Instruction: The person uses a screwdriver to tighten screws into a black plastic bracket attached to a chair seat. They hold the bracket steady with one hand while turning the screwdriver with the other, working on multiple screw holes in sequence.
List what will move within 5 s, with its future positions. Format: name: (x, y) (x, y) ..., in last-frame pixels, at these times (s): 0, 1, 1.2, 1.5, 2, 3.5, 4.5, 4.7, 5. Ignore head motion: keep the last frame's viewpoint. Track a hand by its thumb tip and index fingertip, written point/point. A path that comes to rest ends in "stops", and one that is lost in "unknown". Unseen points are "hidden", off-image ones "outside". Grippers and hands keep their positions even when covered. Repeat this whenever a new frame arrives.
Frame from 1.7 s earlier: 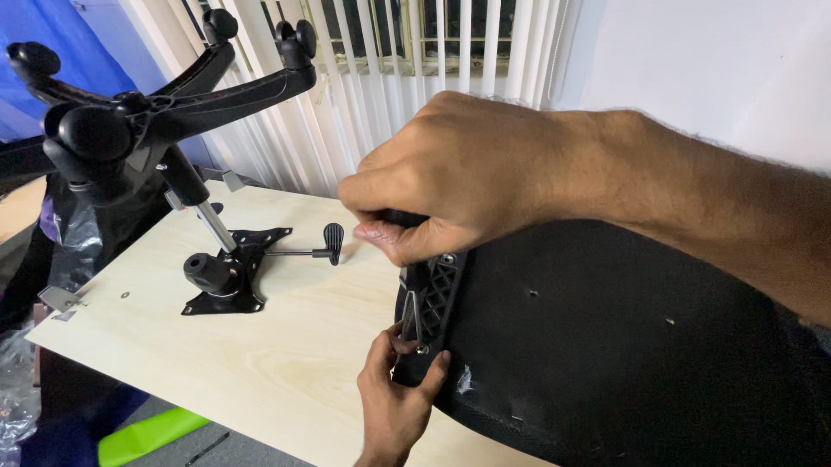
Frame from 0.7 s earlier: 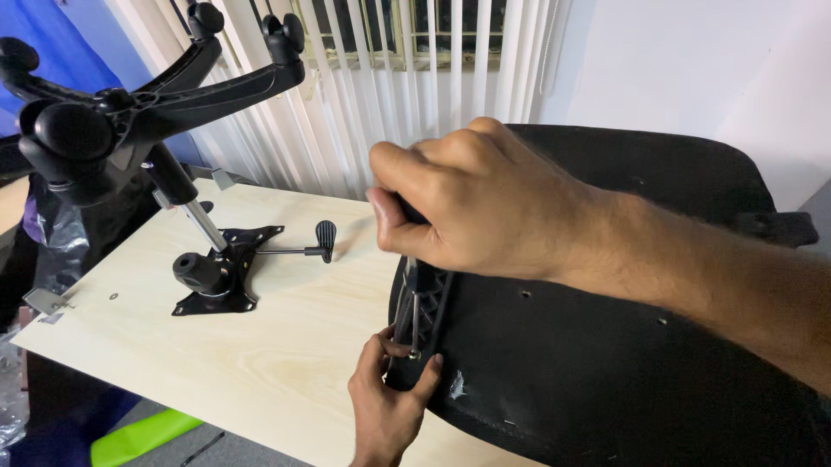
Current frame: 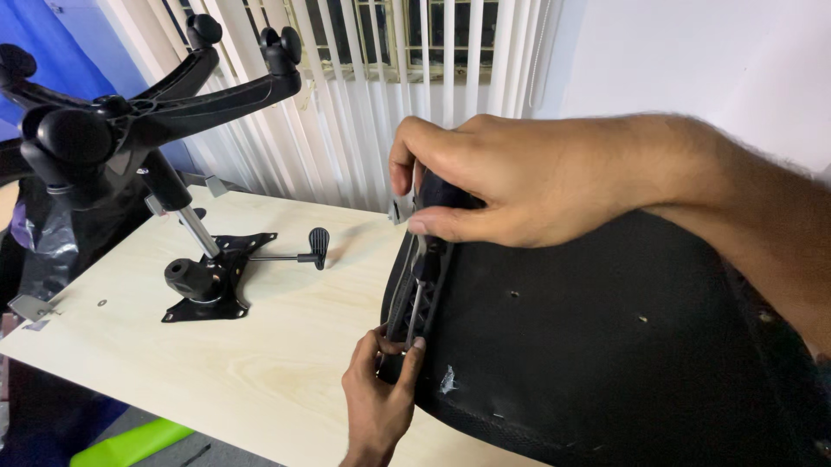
black-handled screwdriver: (430, 246) (402, 249) (404, 253) (406, 260) (402, 259) (376, 258) (380, 252) (384, 261) (397, 263)
left hand: (419, 342)/(401, 357) (419, 337)/(401, 353) (421, 349)/(393, 348) (419, 348)/(400, 351) (415, 342)/(403, 350) (405, 361)/(392, 341) (406, 354)/(387, 332) (405, 357)/(390, 332) (407, 350)/(395, 355)
right hand: (399, 233)/(399, 195) (386, 259)/(384, 217) (382, 273)/(386, 227) (373, 265)/(396, 220) (370, 257)/(372, 212) (331, 264)/(339, 237) (334, 254)/(380, 210) (341, 270)/(396, 232) (364, 270)/(368, 225)

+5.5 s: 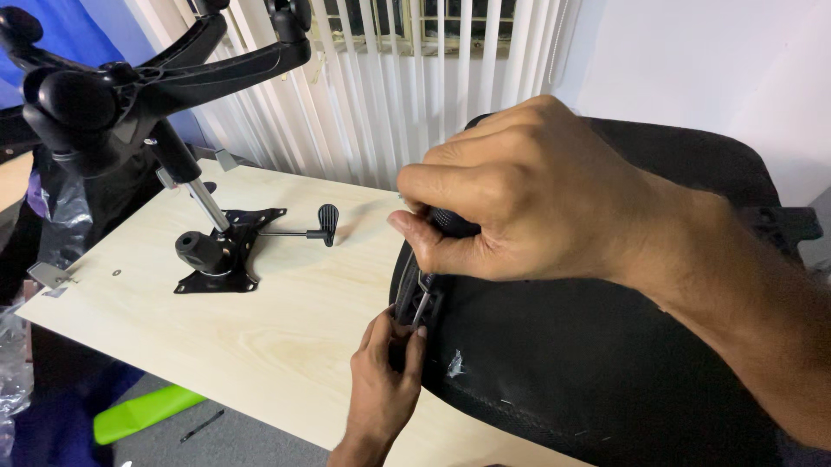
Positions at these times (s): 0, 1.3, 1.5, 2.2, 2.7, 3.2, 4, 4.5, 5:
black-handled screwdriver: (439, 240) (405, 296) (410, 253) (414, 251) (419, 247) (421, 258) (416, 237) (399, 239) (400, 241)
left hand: (422, 330)/(407, 315) (421, 328)/(404, 323) (422, 326)/(408, 334) (426, 326)/(410, 340) (430, 324)/(413, 330) (442, 345)/(399, 308) (439, 327)/(405, 322) (439, 327)/(406, 322) (440, 333)/(403, 310)
right hand: (402, 227)/(439, 220) (350, 228)/(416, 199) (351, 276)/(401, 213) (358, 259)/(402, 234) (355, 292)/(358, 223) (361, 205)/(385, 205) (358, 161)/(390, 172) (327, 185)/(360, 183) (330, 188)/(368, 186)

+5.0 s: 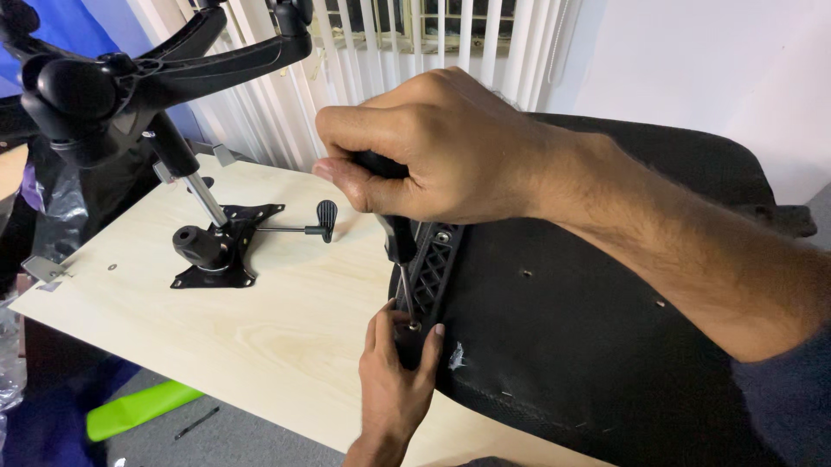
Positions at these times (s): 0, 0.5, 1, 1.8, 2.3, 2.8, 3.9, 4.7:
black-handled screwdriver: (397, 233) (399, 257) (414, 263) (425, 247) (425, 244) (430, 218) (404, 200) (399, 210)
left hand: (438, 330)/(402, 307) (438, 335)/(397, 303) (441, 333)/(399, 315) (424, 327)/(401, 308) (423, 323)/(408, 330) (420, 322)/(401, 312) (418, 317)/(403, 324) (416, 316)/(402, 319)
right hand: (328, 181)/(366, 180) (328, 203)/(367, 201) (368, 141)/(412, 160) (381, 206)/(448, 191) (400, 134)/(464, 174) (416, 228)/(385, 173) (370, 198)/(381, 146) (398, 213)/(377, 148)

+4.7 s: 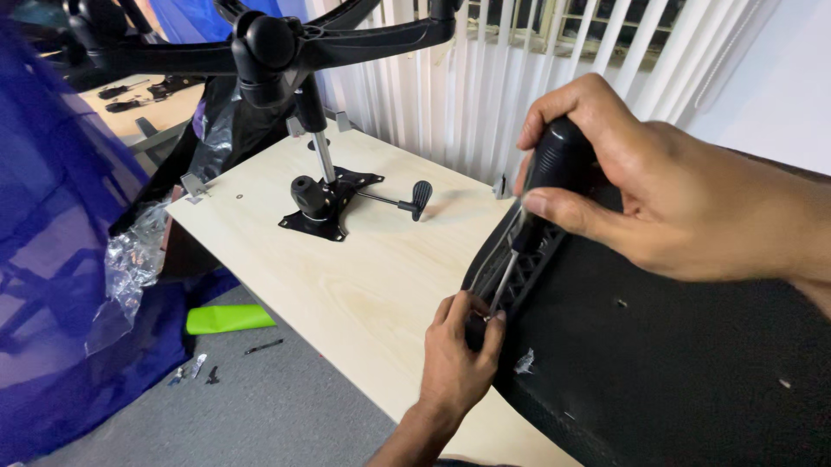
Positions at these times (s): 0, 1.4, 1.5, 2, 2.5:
right hand: (536, 210)/(530, 142) (537, 200)/(518, 143) (535, 197)/(520, 134) (534, 216)/(531, 147) (521, 232)/(546, 149)

